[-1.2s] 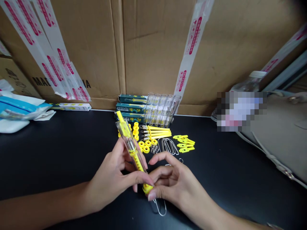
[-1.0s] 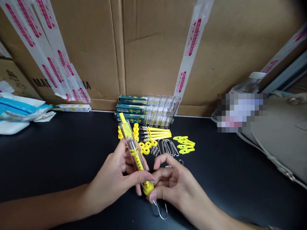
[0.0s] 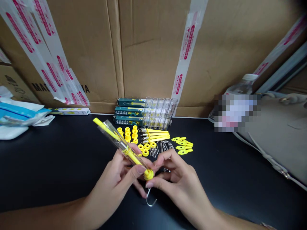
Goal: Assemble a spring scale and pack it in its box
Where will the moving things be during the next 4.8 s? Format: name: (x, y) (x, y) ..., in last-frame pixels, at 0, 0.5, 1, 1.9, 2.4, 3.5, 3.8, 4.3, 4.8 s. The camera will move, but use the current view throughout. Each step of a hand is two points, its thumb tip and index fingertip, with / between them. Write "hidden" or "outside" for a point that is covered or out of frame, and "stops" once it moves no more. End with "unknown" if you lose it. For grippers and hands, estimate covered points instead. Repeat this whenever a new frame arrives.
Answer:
clear tube spring scale with yellow insert and hook: (125, 149) (132, 152) (121, 149) (130, 154) (147, 164) (139, 149) stops
left hand: (145, 161)/(142, 154) (151, 168)/(143, 160) (130, 143)/(131, 146) (136, 170)/(143, 162) (146, 180)/(148, 177) (140, 162)/(144, 158) (140, 161)/(147, 159) (140, 160)/(147, 159) (140, 159)/(148, 158)
right hand: (143, 183)/(157, 170) (144, 190)/(170, 175) (156, 172)/(163, 168) (156, 159)/(157, 161) (156, 160)/(158, 161) (153, 163)/(148, 164) (157, 163)/(150, 164) (161, 158)/(155, 157) (164, 158)/(161, 159)

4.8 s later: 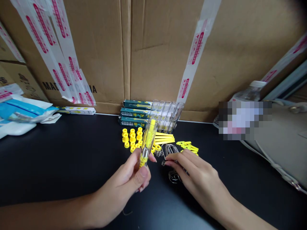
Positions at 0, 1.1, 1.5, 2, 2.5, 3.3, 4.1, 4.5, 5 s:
clear tube spring scale with yellow insert and hook: (146, 150) (144, 149) (143, 148) (130, 142) (132, 139) (125, 139) (150, 161) (148, 152) (148, 155)
left hand: (148, 161)/(154, 161) (147, 161)/(152, 163) (147, 161)/(151, 163) (140, 151)/(144, 151) (145, 156)/(150, 150) (136, 151)/(138, 151) (136, 168)/(142, 157) (132, 160)/(136, 151) (135, 162)/(139, 151)
right hand: (170, 162)/(167, 163) (172, 167)/(165, 170) (175, 166)/(164, 166) (144, 184)/(142, 185) (147, 173)/(140, 175) (184, 174)/(168, 168) (180, 154)/(176, 150) (181, 149)/(178, 145) (177, 151)/(174, 147)

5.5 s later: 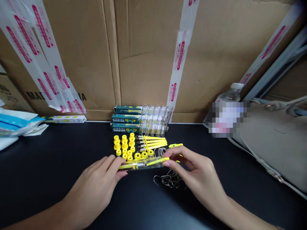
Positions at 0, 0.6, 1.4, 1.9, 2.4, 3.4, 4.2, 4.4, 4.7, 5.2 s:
clear tube spring scale with yellow insert and hook: (138, 164) (141, 167) (139, 164) (135, 161) (121, 142) (118, 138) (116, 137) (116, 138) (118, 136) (131, 151)
yellow plastic end cap: (132, 135) (132, 135) (132, 135) (132, 135) (132, 135) (132, 135) (132, 135) (132, 135) (132, 135) (168, 150)
left hand: (123, 168)/(125, 168) (129, 175)/(122, 179) (121, 169)/(121, 177) (119, 166)/(119, 174) (115, 155)/(114, 168) (113, 151)/(114, 165) (110, 150)/(113, 164) (110, 151)/(113, 165) (111, 151)/(110, 164) (122, 161)/(123, 167)
right hand: (164, 161)/(165, 161) (164, 163)/(166, 163) (161, 167)/(164, 154) (164, 159)/(159, 157) (156, 137)/(155, 135) (205, 119)/(210, 110) (148, 136)/(132, 128) (143, 134)/(129, 131) (136, 135)/(134, 134) (163, 152)/(166, 149)

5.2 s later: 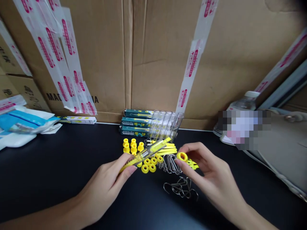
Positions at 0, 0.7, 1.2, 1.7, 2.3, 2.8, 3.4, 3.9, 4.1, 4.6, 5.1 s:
clear tube spring scale with yellow insert and hook: (143, 155) (147, 165) (149, 167) (150, 167) (149, 172) (149, 171) (149, 173) stops
yellow plastic end cap: (182, 157) (186, 152) (183, 157) (178, 156) (176, 162) (176, 161) (173, 163) (171, 164) (171, 164) (172, 166) (170, 165)
left hand: (135, 165)/(134, 171) (137, 172)/(135, 173) (138, 174)/(137, 176) (137, 174)/(136, 176) (138, 178)/(136, 180) (138, 177)/(137, 180) (138, 179)/(138, 179) (141, 183)/(139, 176) (142, 183)/(138, 176) (142, 181)/(138, 177) (138, 179)/(139, 178)
right hand: (177, 159)/(180, 156) (181, 155)/(177, 148) (180, 162)/(174, 151) (183, 160)/(175, 149) (179, 163)/(173, 155) (177, 165)/(174, 155) (175, 167)/(172, 159) (172, 165)/(168, 160) (172, 164)/(168, 161) (171, 170)/(170, 163) (173, 165)/(170, 162)

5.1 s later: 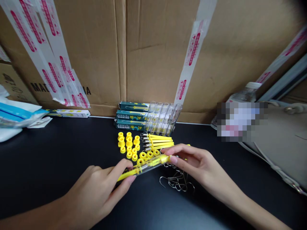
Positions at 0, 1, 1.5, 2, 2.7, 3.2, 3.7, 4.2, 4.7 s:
clear tube spring scale with yellow insert and hook: (141, 168) (140, 170) (137, 169) (132, 174) stops
yellow plastic end cap: (165, 158) (167, 161) (166, 161) (164, 168) (163, 166) (167, 162) (165, 164) (164, 165) (167, 168)
left hand: (131, 174)/(132, 172) (127, 178)/(134, 168) (127, 175)/(132, 153) (127, 177)/(127, 178) (126, 177)/(123, 183) (126, 173)/(119, 181) (127, 174)/(118, 180) stops
right hand: (168, 158)/(165, 156) (167, 160)/(165, 156) (166, 158)/(162, 156) (164, 164)/(161, 162) (165, 162)/(161, 159) (166, 157)/(160, 158) (166, 163)/(161, 158) (165, 166)/(162, 159) (165, 160)/(162, 165)

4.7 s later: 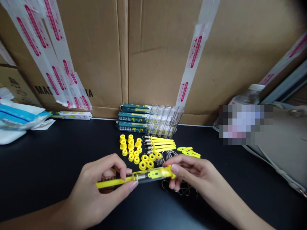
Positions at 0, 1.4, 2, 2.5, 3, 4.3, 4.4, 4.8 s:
clear tube spring scale with yellow insert and hook: (137, 178) (140, 175) (140, 173) (138, 174) (132, 163) (127, 150) stops
yellow plastic end cap: (170, 172) (168, 165) (166, 165) (168, 165) (160, 151) (149, 134) stops
left hand: (130, 179)/(121, 182) (135, 183)/(140, 170) (135, 185)/(141, 166) (136, 178)/(140, 166) (132, 168)/(134, 160) (127, 155)/(128, 151) (127, 153)/(128, 150) (126, 152)/(127, 148)
right hand: (168, 164)/(165, 169) (171, 169)/(167, 158) (169, 167)/(166, 159) (173, 168)/(167, 158) (189, 142)/(181, 139) (182, 154)/(174, 153) (182, 154)/(174, 153) (178, 158)/(171, 158)

